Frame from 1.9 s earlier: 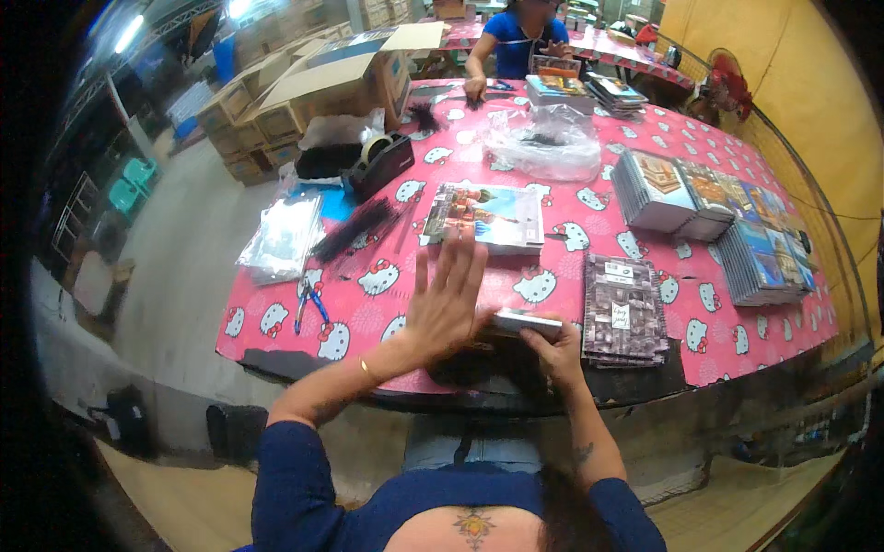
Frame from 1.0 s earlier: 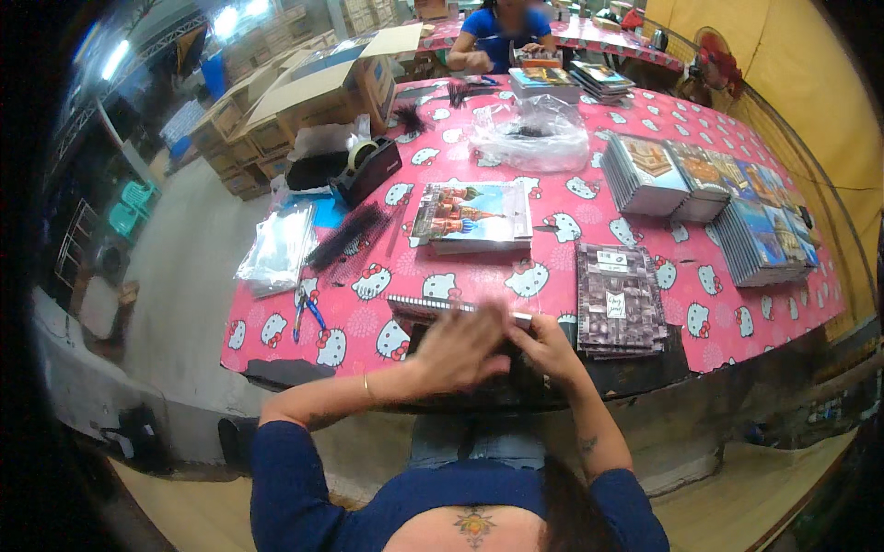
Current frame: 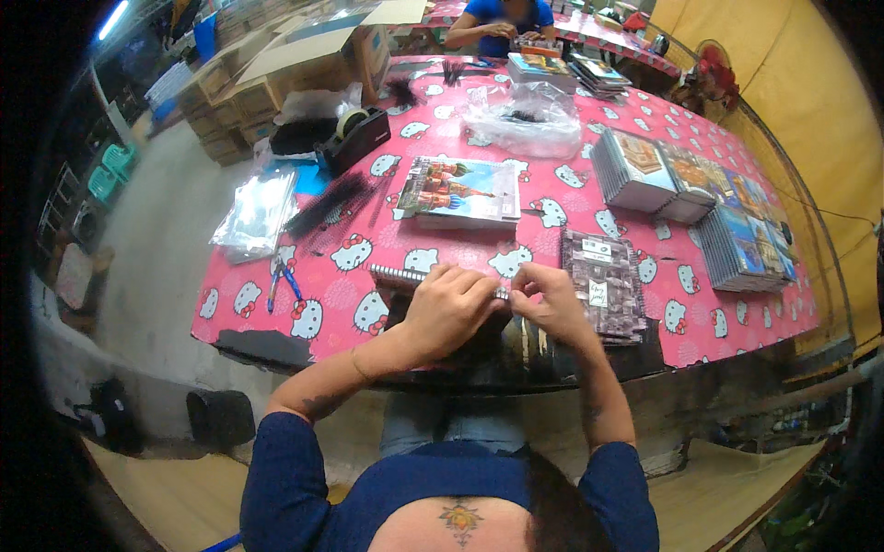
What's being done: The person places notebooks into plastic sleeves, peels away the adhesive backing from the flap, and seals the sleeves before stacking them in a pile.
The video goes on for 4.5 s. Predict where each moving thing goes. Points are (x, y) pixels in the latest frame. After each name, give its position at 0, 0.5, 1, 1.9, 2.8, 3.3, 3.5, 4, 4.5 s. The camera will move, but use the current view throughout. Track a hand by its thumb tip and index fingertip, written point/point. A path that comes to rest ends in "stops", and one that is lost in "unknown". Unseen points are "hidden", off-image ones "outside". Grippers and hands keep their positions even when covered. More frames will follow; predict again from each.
picture-cover notebook: (442, 287) (604, 258) (604, 285) stops
picture-cover notebook: (461, 189) (461, 189) (474, 175) (440, 289) (473, 289) (468, 289) stops
black spiral coil: (431, 280) (547, 248) (554, 260) (565, 282) stops
black spiral coil: hidden hidden hidden hidden (378, 199) (364, 304) (360, 311) (366, 301) (378, 290)
left hand: (490, 304)/(494, 287) (457, 155)/(450, 131) (426, 197)/(423, 185) (383, 305)/(357, 265) (386, 197)/(385, 181) (389, 295)/(387, 283) (390, 295)/(387, 286) (391, 288)/(386, 278) (407, 297)/(405, 272)
right hand: (512, 291)/(516, 292) (632, 284)/(649, 258) (555, 260)/(571, 229) (481, 322)/(515, 272) (425, 289)/(423, 272) (420, 286)/(418, 276) (420, 287)/(419, 278) (419, 289)/(418, 283) (425, 289)/(419, 273)

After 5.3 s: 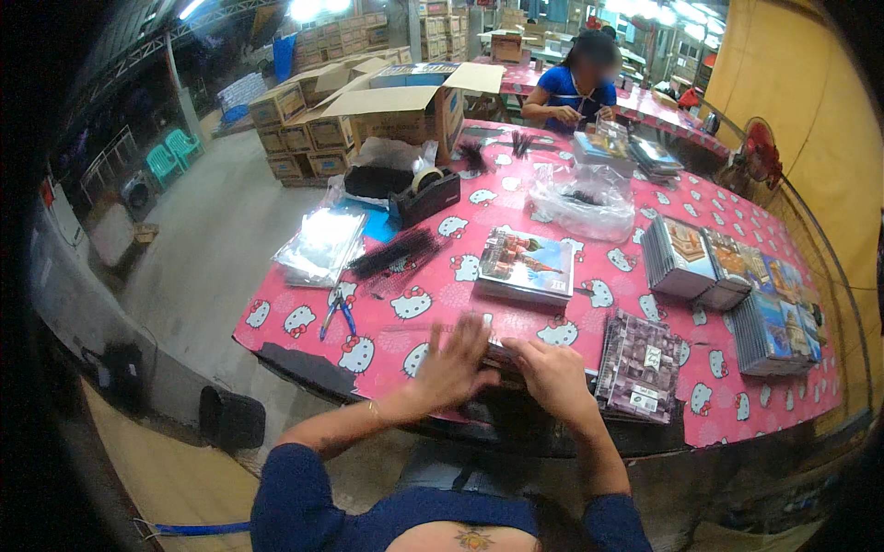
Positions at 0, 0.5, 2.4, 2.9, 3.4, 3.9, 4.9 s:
picture-cover notebook: (525, 359) (523, 360) (493, 351) (493, 350) (518, 349) (645, 347) (641, 368)
picture-cover notebook: (528, 261) (528, 261) (528, 261) (528, 261) (528, 261) (528, 261) (514, 274)
stack of unbound notebooks: (526, 269) (526, 269) (526, 269) (526, 269) (526, 269) (526, 269) (513, 284)
black spiral coil: (439, 330) (463, 334) (482, 338) (489, 343) (502, 337) (634, 325) hidden
left hand: (494, 385)/(482, 330) (512, 380)/(507, 325) (541, 381)/(546, 325) (538, 369)/(539, 358) (519, 355)/(541, 340) (557, 247)/(561, 219) (507, 297)/(498, 326)
right hand: (517, 364)/(509, 345) (533, 368)/(530, 352) (532, 376)/(534, 359) (556, 375)/(553, 361) (554, 377)/(574, 354) (655, 398)/(666, 381) (536, 265)/(533, 269)

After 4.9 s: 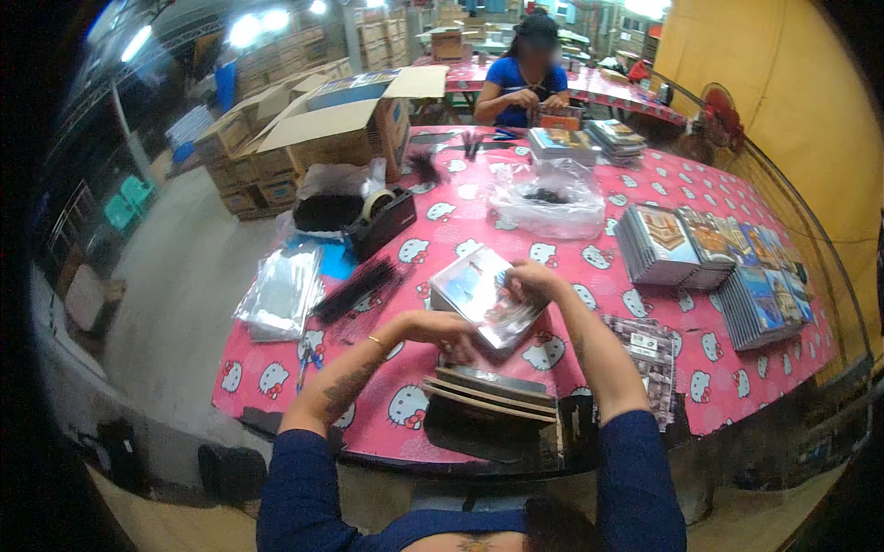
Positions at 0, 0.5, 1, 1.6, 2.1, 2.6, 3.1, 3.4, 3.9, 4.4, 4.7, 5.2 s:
picture-cover notebook: (486, 293) (489, 297) (550, 380) (485, 397) (510, 398) (519, 391) (518, 392) (518, 392) (521, 391) (518, 397) stops
black spiral coil: hidden hidden hidden hidden (373, 302) (394, 403) (396, 413) (410, 400) (420, 380) (404, 379) (408, 392) (440, 390)
left hand: (484, 318)/(479, 348) (471, 331)/(484, 313) (510, 358)/(541, 345) (451, 391)/(421, 351) (392, 298)/(389, 287) (424, 379)/(424, 364) (434, 385)/(432, 368) (448, 387)/(444, 374) (464, 389)/(450, 363) (473, 398)/(445, 350) (487, 408)/(469, 358) (502, 416)/(496, 366)
right hand: (509, 276)/(506, 280) (503, 265)/(501, 234) (568, 400)/(571, 383) (519, 418)/(547, 375) (529, 405)/(561, 369) (458, 382)/(461, 377) (458, 386)/(461, 378) (469, 393)/(466, 376) (482, 385)/(481, 377) (489, 389)/(482, 378) (515, 395)/(506, 382) (525, 401)/(516, 385)

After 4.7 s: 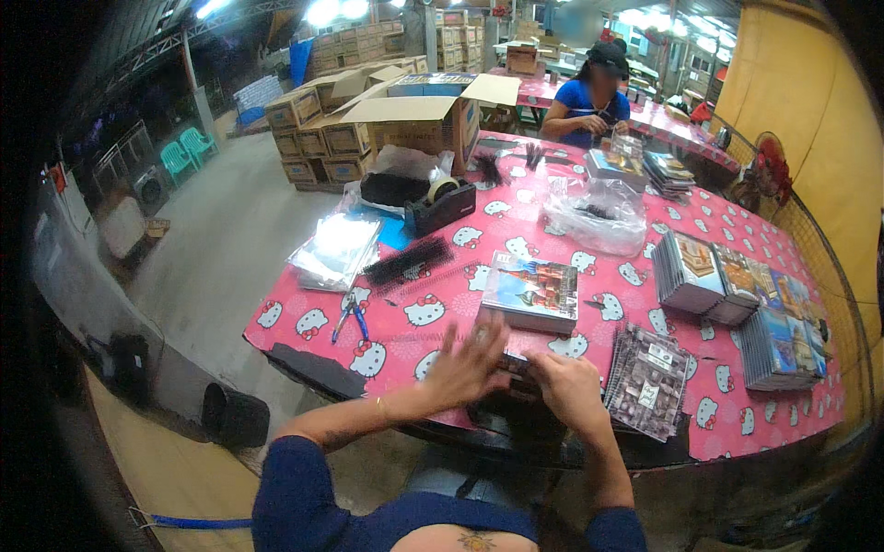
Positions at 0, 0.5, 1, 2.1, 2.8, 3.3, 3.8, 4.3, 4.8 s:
picture-cover notebook: (528, 368) (532, 368) (534, 369) (514, 368) (517, 367) (628, 346) (653, 388) stops
picture-cover notebook: (532, 287) (532, 287) (532, 287) (532, 287) (532, 287) (532, 287) (531, 286) (572, 353) (511, 368)
black spiral coil: (442, 341) (471, 343) (488, 348) (517, 359) (517, 360) (631, 325) (683, 392) stops
left hand: (505, 382)/(500, 330) (517, 392)/(522, 341) (534, 398)/(543, 348) (541, 427)/(554, 386) (556, 386)/(558, 371) (585, 391)/(612, 365) (511, 312)/(520, 304) (550, 328)/(568, 319) (484, 379)/(492, 349)
right hand: (534, 370)/(528, 357) (541, 378)/(537, 362) (561, 389)/(574, 362) (555, 393)/(558, 373) (577, 384)/(576, 378) (609, 433)/(636, 386) (668, 378)/(690, 357) (581, 387)/(588, 368) (541, 393)/(571, 357)

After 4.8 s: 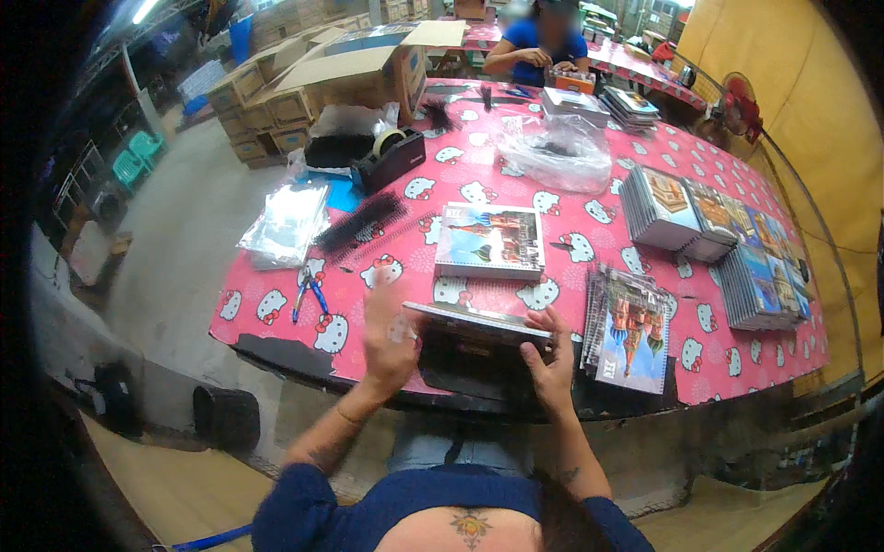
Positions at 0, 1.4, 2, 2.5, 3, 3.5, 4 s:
picture-cover notebook: (479, 326) (499, 325) (496, 321) (489, 322) (492, 331) (483, 325) (479, 325)
black spiral coil: hidden (397, 314) (423, 299) (443, 307) (425, 315) (456, 314) (462, 316)
left hand: (451, 342)/(456, 308) (418, 308)/(414, 307) (464, 362)/(435, 310) (461, 362)/(452, 309) (473, 376)/(467, 322) (483, 376)/(491, 324) (495, 372)/(504, 323)
right hand: (515, 349)/(543, 307) (446, 316)/(446, 307) (468, 319)/(463, 306) (501, 330)/(492, 314) (517, 330)/(525, 300) (517, 335)/(522, 320) (519, 346)/(517, 326)

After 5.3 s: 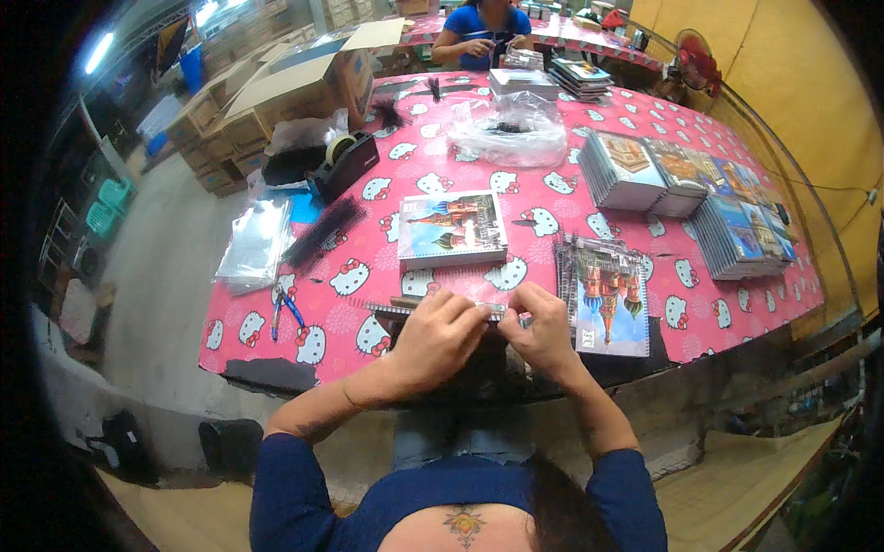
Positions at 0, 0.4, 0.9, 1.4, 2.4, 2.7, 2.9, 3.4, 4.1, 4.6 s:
picture-cover notebook: (449, 315) (603, 266) (607, 274) stops
picture-cover notebook: (452, 225) (452, 225) (449, 221) (455, 221) (455, 214) (458, 226) (483, 230) (506, 301) (475, 318) (474, 313)
black spiral coil: (428, 312) (597, 262) (573, 272) stops
left hand: (486, 325)/(489, 308) (438, 239)/(446, 227) (439, 253)/(443, 237) (449, 245)/(451, 234) (446, 232)/(447, 219) (438, 212)/(438, 201) (452, 219)/(471, 194) (464, 298)/(494, 267) (373, 264)/(366, 246) (374, 236)/(371, 224)
right hand: (505, 309)/(507, 304) (615, 321)/(620, 299) (564, 297)/(580, 271) (504, 261)/(508, 238) (511, 257)/(508, 230) (499, 225)/(516, 184) (512, 260)/(514, 243) (503, 329)/(507, 308) (498, 337)/(520, 293) (413, 316)/(411, 299)

